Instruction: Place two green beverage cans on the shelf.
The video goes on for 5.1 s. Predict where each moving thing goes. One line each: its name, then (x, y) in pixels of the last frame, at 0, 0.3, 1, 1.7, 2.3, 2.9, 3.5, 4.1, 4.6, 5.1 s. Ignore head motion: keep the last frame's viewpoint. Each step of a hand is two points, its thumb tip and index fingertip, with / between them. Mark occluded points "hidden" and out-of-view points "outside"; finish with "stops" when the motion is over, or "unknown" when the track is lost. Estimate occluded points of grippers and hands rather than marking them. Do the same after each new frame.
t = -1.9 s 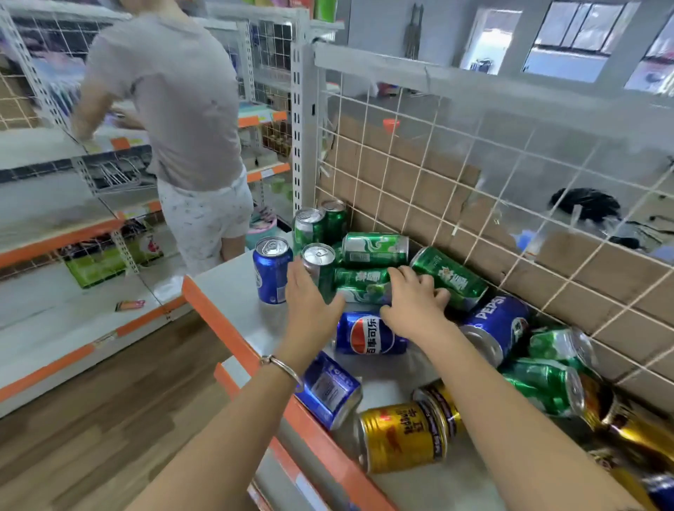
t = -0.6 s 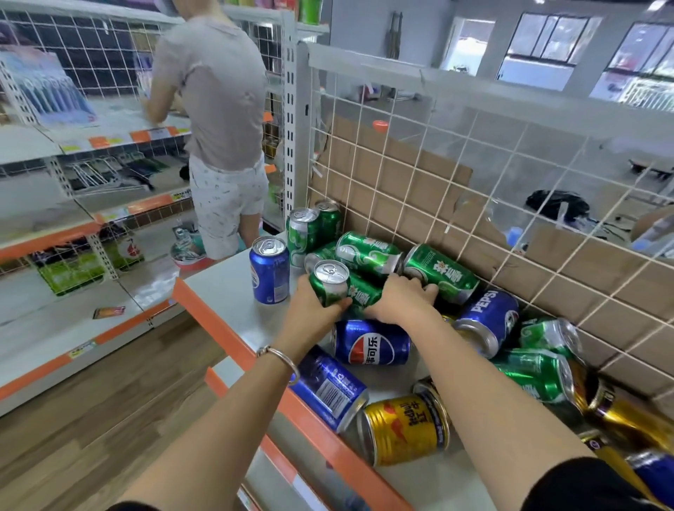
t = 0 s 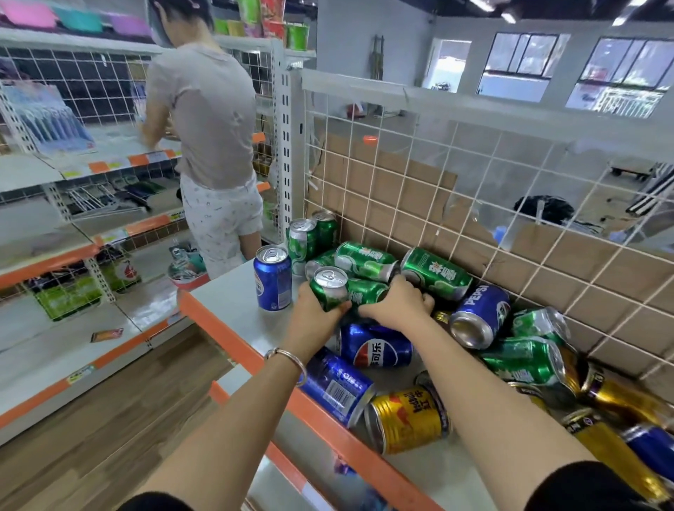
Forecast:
green Sprite can: (330, 288) (331, 278) (556, 385) hidden hidden hidden hidden hidden hidden hidden
green Sprite can: (368, 292) (390, 290) (639, 401) hidden hidden hidden hidden hidden hidden hidden
left hand: (350, 303)/(323, 288) (354, 284)/(330, 277) (563, 341)/(588, 367) unknown
right hand: (356, 308)/(396, 281) (386, 283)/(407, 270) (640, 351)/(600, 350) unknown

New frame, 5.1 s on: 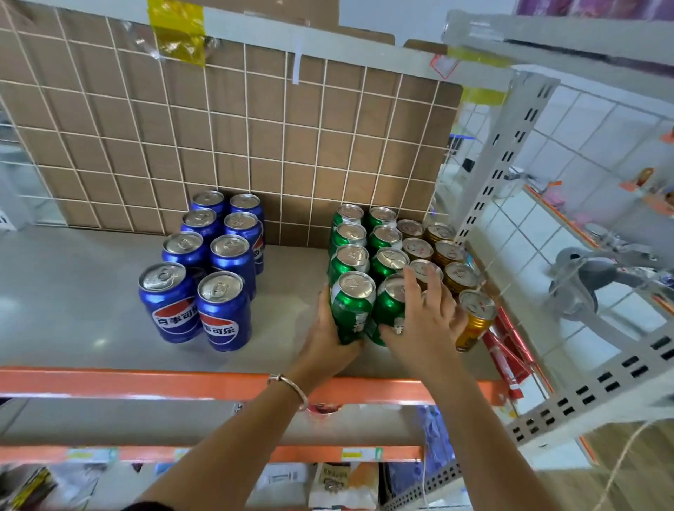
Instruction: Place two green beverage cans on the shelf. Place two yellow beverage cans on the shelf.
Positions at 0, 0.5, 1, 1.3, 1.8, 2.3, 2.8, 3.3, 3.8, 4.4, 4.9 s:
left hand: (366, 342)/(345, 281) (290, 444)/(300, 406) outside outside outside outside outside outside outside outside outside
right hand: (379, 319)/(411, 261) (303, 420)/(326, 354) outside outside outside outside outside outside outside outside outside

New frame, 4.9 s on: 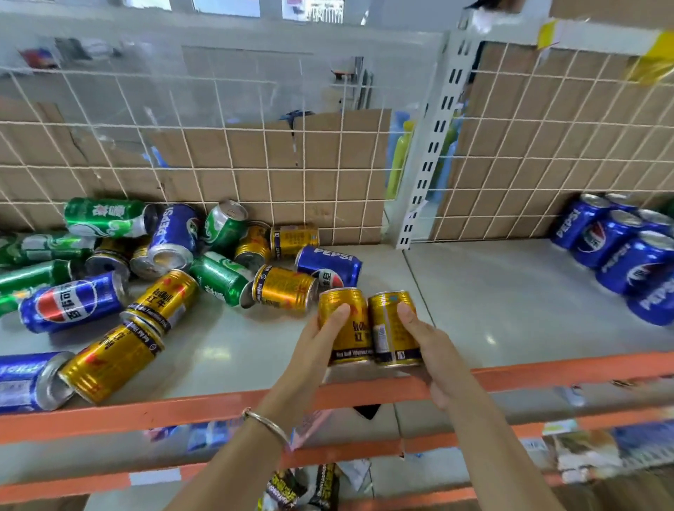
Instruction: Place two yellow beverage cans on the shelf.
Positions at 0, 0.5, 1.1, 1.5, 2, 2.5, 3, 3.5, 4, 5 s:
gold Red Bull can: (345, 327) (600, 374) outside outside outside outside outside outside outside hidden
gold Red Bull can: (395, 329) outside outside outside outside outside outside outside outside hidden
left hand: (353, 310)/(353, 303) (645, 386)/(602, 360) outside outside outside outside outside outside outside (662, 355)/(614, 311)
right hand: (394, 308)/(380, 320) (660, 419)/(668, 381) outside outside outside outside outside outside outside (646, 355)/(599, 328)

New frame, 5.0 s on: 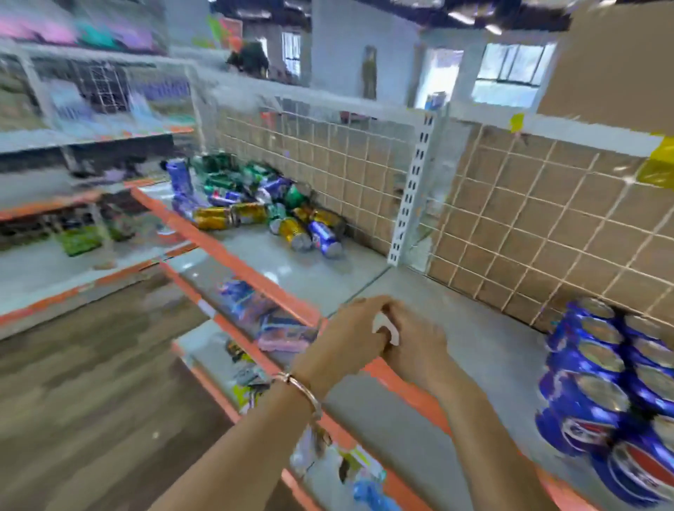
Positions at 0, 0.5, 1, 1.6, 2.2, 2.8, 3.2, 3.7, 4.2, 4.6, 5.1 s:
gold Red Bull can: (249, 213) (249, 213) (249, 213) (251, 210) (259, 191) (267, 240) (274, 244) (271, 247) (275, 248) (293, 276) (292, 424)
gold Red Bull can: (295, 234) (295, 234) (295, 234) (291, 234) (298, 244) (306, 247) (301, 247) (305, 248) (293, 251) (315, 293) (313, 477)
left hand: (385, 331)/(391, 298) (284, 281)/(290, 263) (256, 246)/(255, 234) (248, 219)/(244, 207) (264, 189)/(264, 199) (269, 236)/(281, 216) (271, 248)/(282, 232) (277, 245)/(274, 249) (278, 252)/(285, 255) (298, 274)/(305, 282) (297, 430)/(319, 434)
right hand: (383, 331)/(373, 302) (283, 292)/(281, 271) (280, 246)/(292, 222) (280, 241)/(301, 221) (280, 244)/(308, 242) (298, 235)/(325, 227) (283, 247)/(311, 234) (302, 242)/(314, 240) (285, 244)/(304, 250) (299, 282)/(335, 296) (291, 474)/(356, 461)

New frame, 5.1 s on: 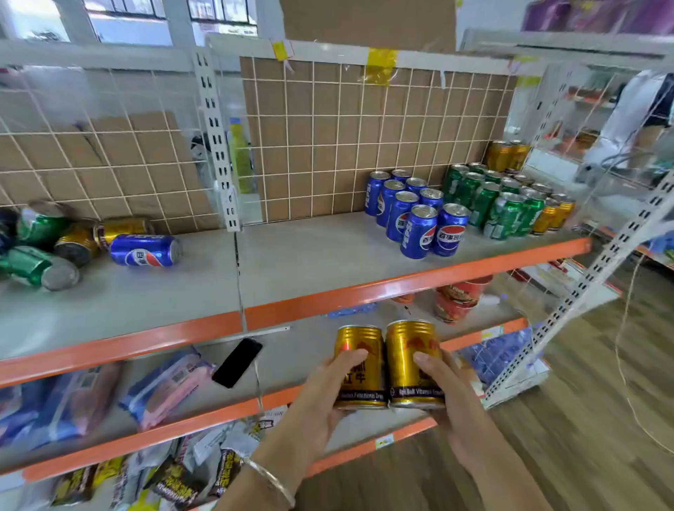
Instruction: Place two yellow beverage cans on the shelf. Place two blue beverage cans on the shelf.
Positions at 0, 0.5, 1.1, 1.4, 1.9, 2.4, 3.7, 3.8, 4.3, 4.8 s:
gold Red Bull can: (360, 367) (488, 340) (520, 230) (541, 194) (546, 154) (531, 157) (545, 150) (545, 150) hidden hidden
gold Red Bull can: (415, 363) (547, 349) (559, 233) (579, 193) (584, 148) (553, 154) (561, 149) (561, 149) hidden hidden
left hand: (377, 359)/(368, 358) (505, 334)/(484, 343) (541, 227)/(510, 233) (550, 195)/(533, 191) (560, 159)/(537, 148) (541, 163)/(520, 153) (538, 173)/(524, 165) (529, 173)/(520, 166) (429, 266)/(421, 247) (319, 365)/(318, 334)
right hand: (416, 371)/(404, 340) (532, 342)/(510, 332) (548, 234)/(535, 235) (571, 194)/(561, 194) (568, 149)/(562, 144) (536, 160)/(540, 149) (531, 166)/(539, 147) (519, 163)/(521, 146) (421, 259)/(395, 247) (305, 356)/(285, 339)

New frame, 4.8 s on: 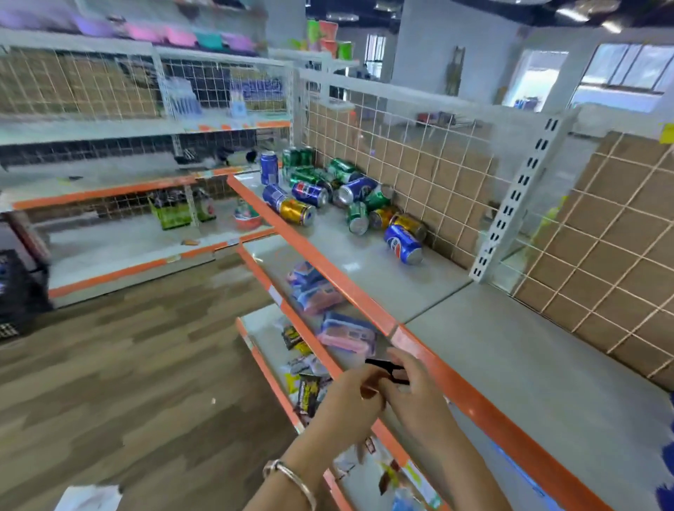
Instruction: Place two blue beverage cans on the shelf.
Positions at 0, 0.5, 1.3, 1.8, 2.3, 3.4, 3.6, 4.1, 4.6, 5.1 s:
blue Pepsi can: (276, 198) (276, 198) (276, 198) (291, 201) (297, 197) (344, 175) (369, 192) (456, 318) (519, 342) (564, 330)
blue Pepsi can: (310, 194) (310, 194) (310, 194) (309, 191) (316, 195) (368, 160) (399, 190) (490, 333) (558, 381) (599, 371)
left hand: (374, 396)/(399, 379) (334, 280)/(341, 267) (284, 186)/(277, 196) (298, 181)/(286, 187) (301, 185)/(294, 195) (345, 164)/(355, 164) (374, 183)/(381, 187) (461, 319)/(475, 323) (531, 358)/(544, 340) (582, 351)/(587, 324)
right hand: (377, 381)/(379, 354) (389, 260)/(402, 251) (302, 197)/(310, 190) (308, 198)/(320, 185) (306, 193)/(327, 191) (365, 149)/(364, 156) (404, 179)/(391, 180) (480, 307)/(492, 324) (543, 353)/(582, 368) (576, 356)/(617, 344)

